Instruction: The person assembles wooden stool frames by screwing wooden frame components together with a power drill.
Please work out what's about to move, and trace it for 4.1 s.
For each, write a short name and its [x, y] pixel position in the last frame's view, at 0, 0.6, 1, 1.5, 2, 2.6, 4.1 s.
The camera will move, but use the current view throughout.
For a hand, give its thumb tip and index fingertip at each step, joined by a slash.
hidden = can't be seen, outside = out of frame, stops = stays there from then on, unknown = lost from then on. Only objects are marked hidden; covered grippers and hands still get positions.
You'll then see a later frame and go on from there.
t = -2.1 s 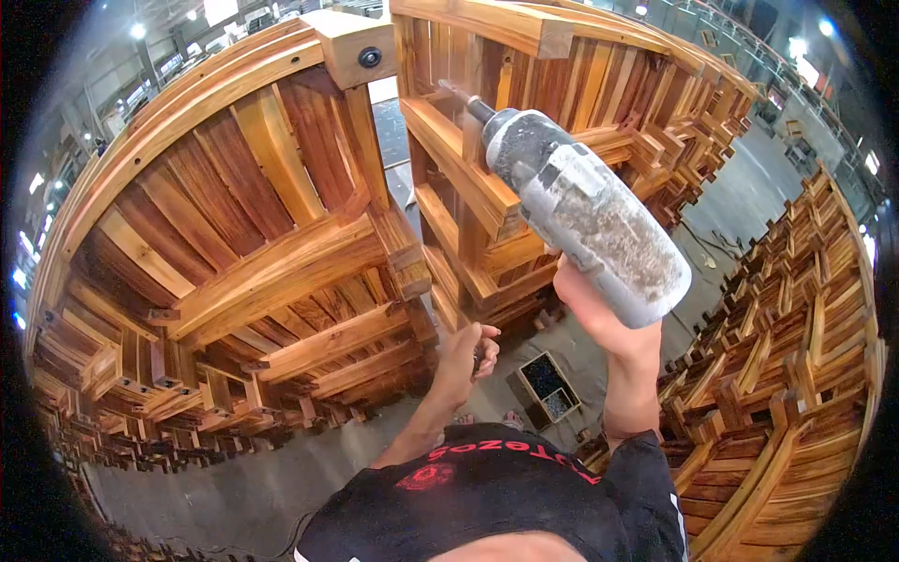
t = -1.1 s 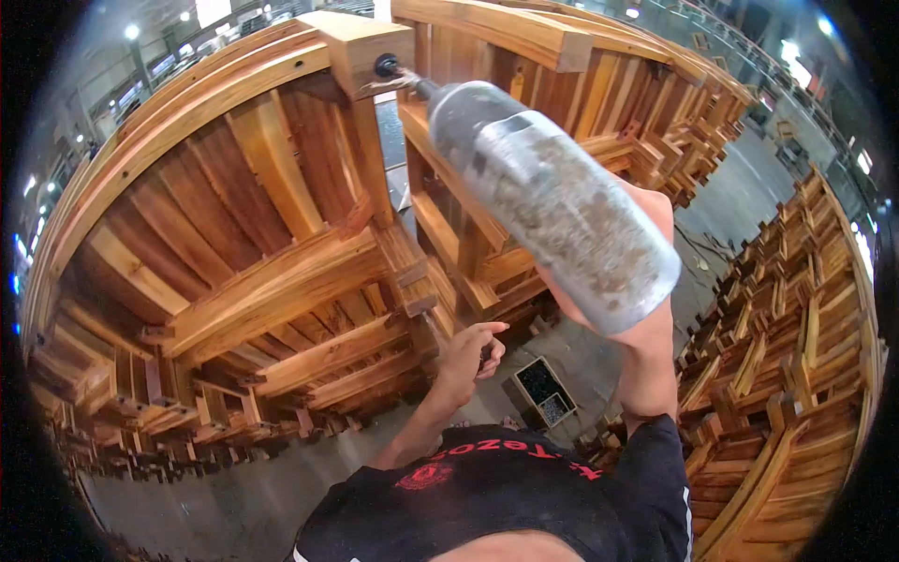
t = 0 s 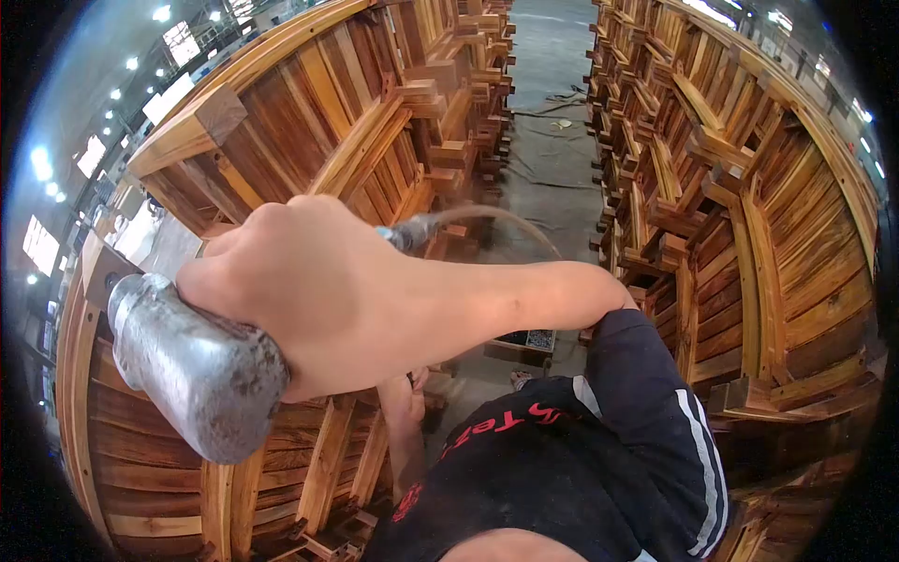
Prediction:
worn silver power drill: [194, 365] [468, 280] [568, 183] [602, 145] [627, 164] [495, 276] [491, 290]
left hand: [401, 347]/[408, 347] [419, 325]/[432, 330] [450, 301]/[462, 306] [469, 276]/[480, 284] [446, 297]/[457, 300] [391, 270]/[406, 279] [400, 282]/[416, 279]
right hand: [263, 374]/[248, 317] [482, 322]/[478, 269] [551, 212]/[557, 189] [581, 168]/[598, 146] [602, 182]/[606, 166] [509, 305]/[496, 276] [502, 328]/[480, 311]

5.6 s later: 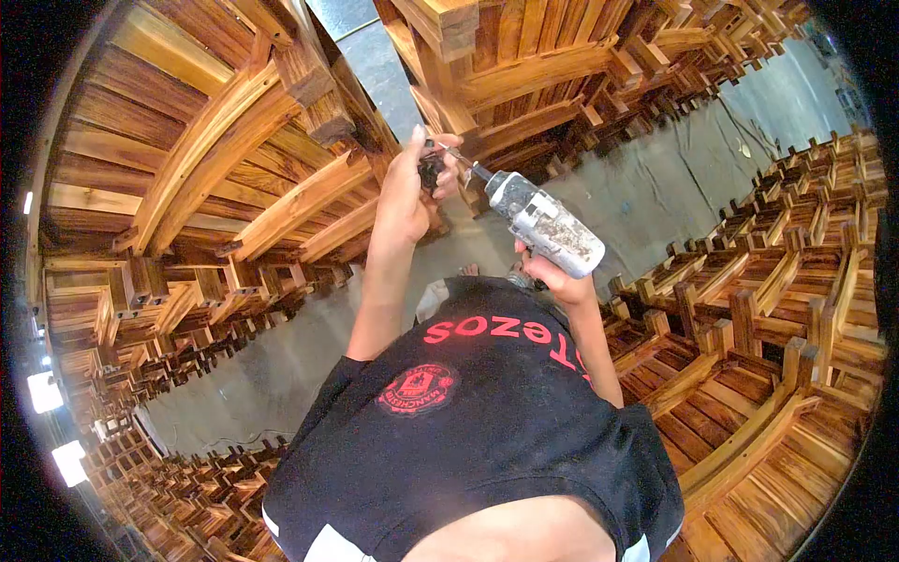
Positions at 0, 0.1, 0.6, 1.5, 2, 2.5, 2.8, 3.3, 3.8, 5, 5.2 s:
worn silver power drill: [544, 225] [540, 225] [535, 228] [529, 215] [446, 215] [396, 185] [394, 187] [392, 188] [397, 188] [390, 181] [410, 195]
handful of black foot pads and screws: [428, 169] [429, 169] [424, 165] [405, 173] hidden hidden hidden hidden hidden hidden [284, 204]
left hand: [424, 130]/[452, 139] [427, 131]/[453, 139] [415, 124]/[446, 143] [410, 118]/[429, 136] [330, 119]/[366, 125] [316, 108]/[340, 94] [315, 115]/[334, 101] [271, 58]/[260, 38] [272, 57]/[252, 42] [256, 85]/[243, 69] [277, 175]/[286, 157]
right hand: [527, 263]/[519, 242] [524, 264]/[515, 244] [517, 268]/[512, 244] [511, 261]/[508, 232] [443, 244]/[438, 210] [403, 199]/[405, 179] [397, 201]/[404, 184] [395, 202]/[398, 182] [395, 206]/[398, 175] [391, 201]/[389, 169] [404, 218]/[399, 184]

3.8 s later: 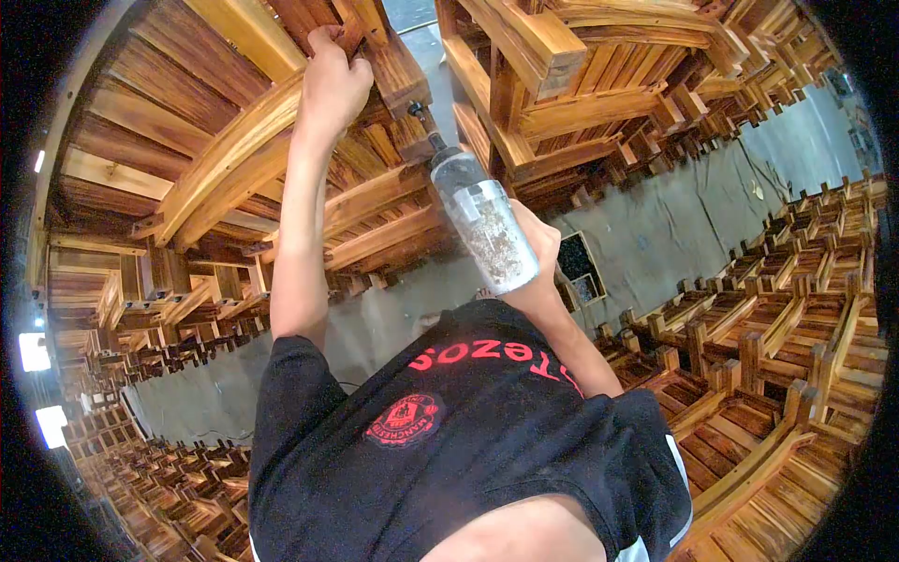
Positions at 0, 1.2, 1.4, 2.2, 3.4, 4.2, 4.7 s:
worn silver power drill: [485, 222] [480, 214] [500, 232] [529, 282] [541, 284] [532, 293] [509, 275]
handful of black foot pads and screws: hidden hidden [352, 219] [421, 227] [427, 226] [422, 233] [425, 219]
left hand: [356, 54]/[331, 32] [341, 82]/[322, 61] [349, 187]/[359, 168] [416, 177]/[437, 193] [429, 197]/[446, 196] [431, 191]/[445, 201] [433, 175]/[453, 176]
right hand: [480, 239]/[488, 209] [477, 234]/[481, 203] [490, 254]/[491, 220] [517, 309]/[515, 273] [524, 313]/[530, 275] [520, 318]/[526, 283] [504, 297]/[511, 266]

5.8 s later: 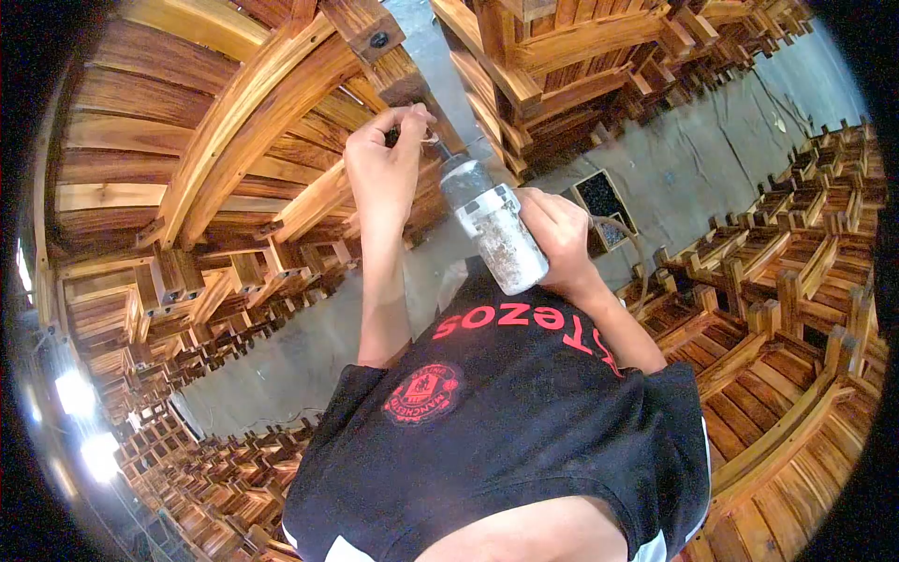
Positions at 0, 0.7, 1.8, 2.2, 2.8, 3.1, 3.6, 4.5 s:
worn silver power drill: [492, 225] [488, 212] [487, 213] [483, 212] [477, 206] [477, 205] [517, 216] [629, 192]
handful of black foot pads and screws: [392, 138] hidden hidden hidden hidden hidden [421, 213] [552, 105]
left hand: [416, 109]/[424, 116] [407, 113]/[423, 109] [370, 80]/[360, 71] [372, 79]/[364, 75] [375, 89]/[360, 77] [378, 87]/[361, 75] [415, 178]/[429, 176] [561, 68]/[578, 86]
right hand: [502, 241]/[513, 205] [498, 226]/[506, 193] [488, 231]/[504, 201] [484, 230]/[496, 204] [475, 229]/[491, 195] [482, 222]/[492, 195] [513, 232]/[521, 201] [618, 222]/[633, 180]

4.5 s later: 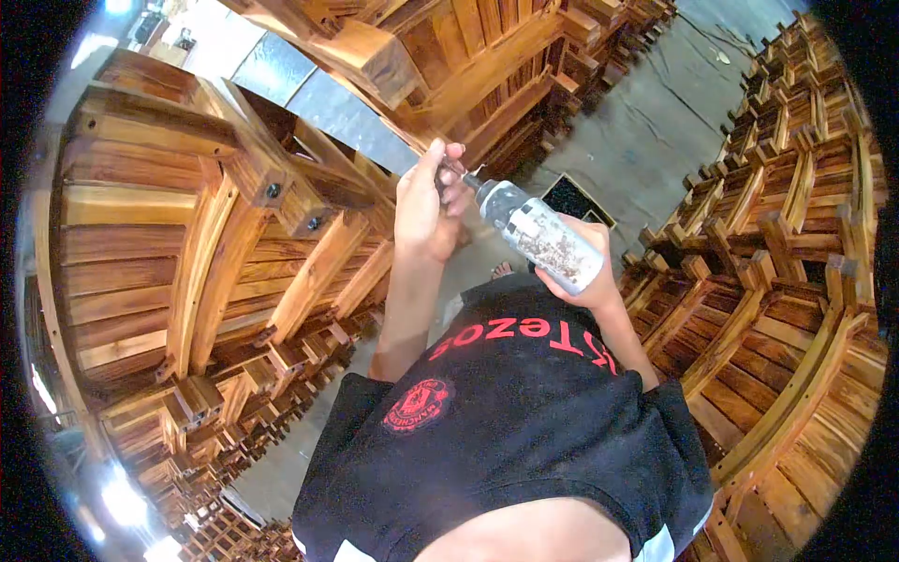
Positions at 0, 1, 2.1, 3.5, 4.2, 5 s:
worn silver power drill: [541, 236] [580, 192] [580, 150] outside hidden hidden
handful of black foot pads and screws: [441, 183] [463, 138] hidden hidden hidden hidden
left hand: [437, 143]/[460, 152] [467, 108]/[486, 104] [418, 35]/[448, 47] outside outside outside
right hand: [537, 268]/[540, 223] [561, 228]/[567, 191] [568, 189]/[566, 174] outside unknown

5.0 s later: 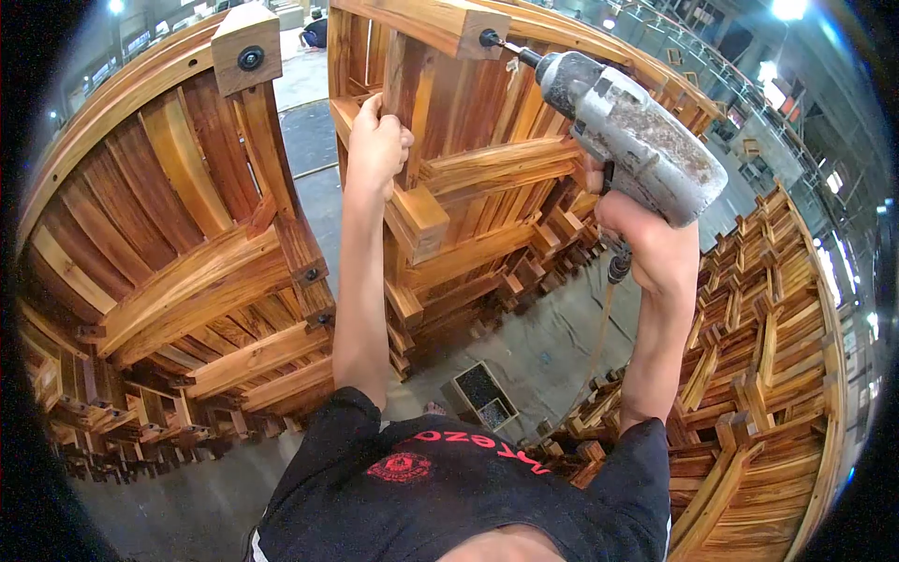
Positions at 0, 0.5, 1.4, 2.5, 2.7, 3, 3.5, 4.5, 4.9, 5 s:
worn silver power drill: [632, 136] [628, 135] [514, 330] [490, 352] [488, 351] [482, 352] [483, 348] [504, 348] [502, 358] [504, 360]
handful of black foot pads and screws: hidden hidden [418, 363] hidden hidden hidden hidden [420, 332] [408, 344] [411, 337]
left hand: [392, 120]/[392, 96] [388, 124]/[387, 102] [427, 349]/[437, 345] [406, 315]/[414, 314] [398, 297]/[406, 300] [398, 284]/[407, 289] [403, 280]/[411, 294] [425, 311]/[439, 308] [415, 328]/[423, 326] [419, 322]/[426, 317]
right hand: [602, 200]/[601, 167] [598, 201]/[595, 164] [498, 370]/[496, 338] [481, 386]/[478, 361] [481, 386]/[476, 361] [477, 387]/[473, 363] [478, 381]/[472, 360] [484, 379]/[484, 357] [485, 385]/[484, 363] [486, 387]/[485, 366]

